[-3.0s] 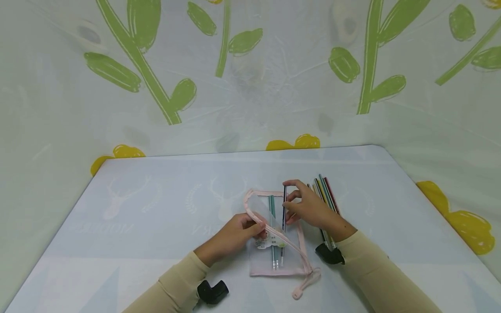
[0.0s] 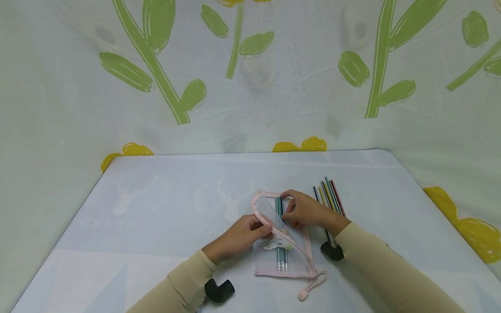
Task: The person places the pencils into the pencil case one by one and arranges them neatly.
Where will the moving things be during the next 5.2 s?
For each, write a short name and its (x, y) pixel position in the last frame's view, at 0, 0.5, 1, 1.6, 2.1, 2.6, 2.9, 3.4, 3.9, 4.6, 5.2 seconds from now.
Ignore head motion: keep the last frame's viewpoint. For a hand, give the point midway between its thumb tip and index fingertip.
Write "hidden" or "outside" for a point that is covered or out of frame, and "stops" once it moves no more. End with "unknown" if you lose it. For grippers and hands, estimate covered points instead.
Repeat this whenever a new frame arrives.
dark blue striped pencil: (324, 220) (324, 220) (324, 220) (324, 220) (324, 220) (324, 220) (324, 219) (321, 219) (319, 219) (318, 217) (316, 213)
right hand: (280, 208) (280, 207) (285, 208) (301, 202) (310, 198) (313, 198) (315, 198) (313, 200) (311, 202) (313, 198) (312, 195)

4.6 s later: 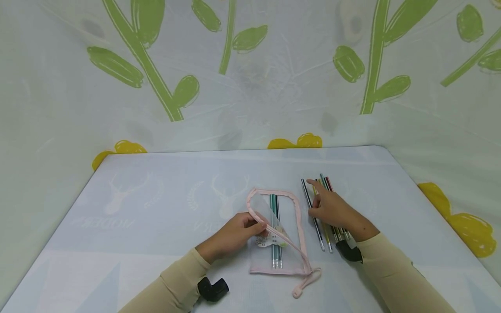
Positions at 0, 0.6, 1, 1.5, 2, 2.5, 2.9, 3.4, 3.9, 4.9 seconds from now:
dark blue striped pencil: (313, 214) (311, 210) (312, 210) (310, 210) (308, 208) (311, 204) (310, 204) (307, 205) (303, 206) (297, 212)
right hand: (308, 195) (307, 192) (309, 190) (310, 188) (309, 186) (313, 181) (312, 180) (310, 182) (305, 184) (298, 189)

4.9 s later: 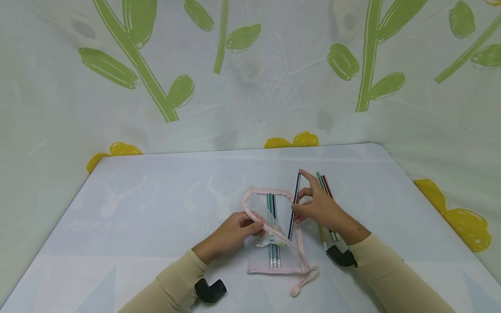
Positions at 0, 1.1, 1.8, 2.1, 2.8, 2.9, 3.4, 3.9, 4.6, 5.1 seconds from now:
dark blue striped pencil: (294, 210) (288, 220) (285, 223) (282, 225) (280, 228) stops
right hand: (295, 188) (288, 197) (283, 200) (280, 201) (274, 205) (274, 205) (273, 207) (272, 205) (289, 199) (301, 200)

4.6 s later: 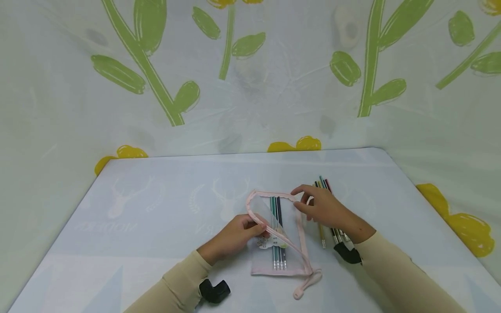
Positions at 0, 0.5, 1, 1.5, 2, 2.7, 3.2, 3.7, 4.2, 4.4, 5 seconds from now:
yellow pencil: (319, 216) (319, 216) (319, 216) (320, 216) (318, 216) (318, 217) (318, 210) (316, 207) (316, 202) stops
right hand: (292, 202) (304, 203) (311, 201) (312, 201) (311, 202) (312, 202) (314, 194) (313, 191) stops

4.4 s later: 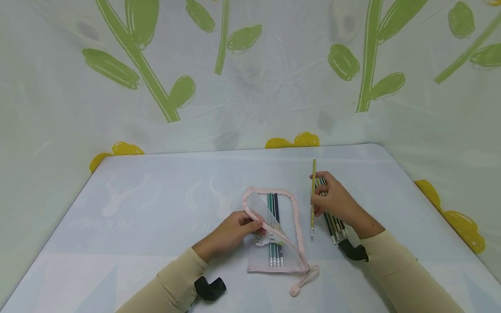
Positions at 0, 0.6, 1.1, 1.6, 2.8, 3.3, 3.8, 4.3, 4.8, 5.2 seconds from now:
yellow pencil: (313, 199) (311, 199) (309, 198) (306, 200) (298, 207) (296, 210) (294, 212) (294, 214) (293, 215) (292, 218)
right hand: (311, 188) (310, 186) (309, 185) (307, 187) (298, 194) (295, 197) (293, 199) (292, 200) (291, 202) (290, 205)

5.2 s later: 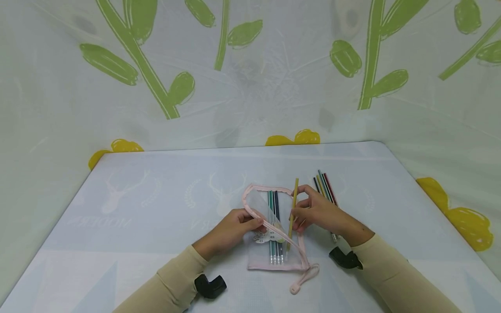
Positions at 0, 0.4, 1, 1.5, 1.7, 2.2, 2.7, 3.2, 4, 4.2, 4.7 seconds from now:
yellow pencil: (292, 217) (292, 219) (290, 222) (285, 223) (284, 225) (282, 226) stops
right hand: (290, 204) (291, 205) (287, 207) (282, 208) (281, 209) (278, 209) (277, 205) (277, 206) (282, 209) (286, 207) (299, 202)

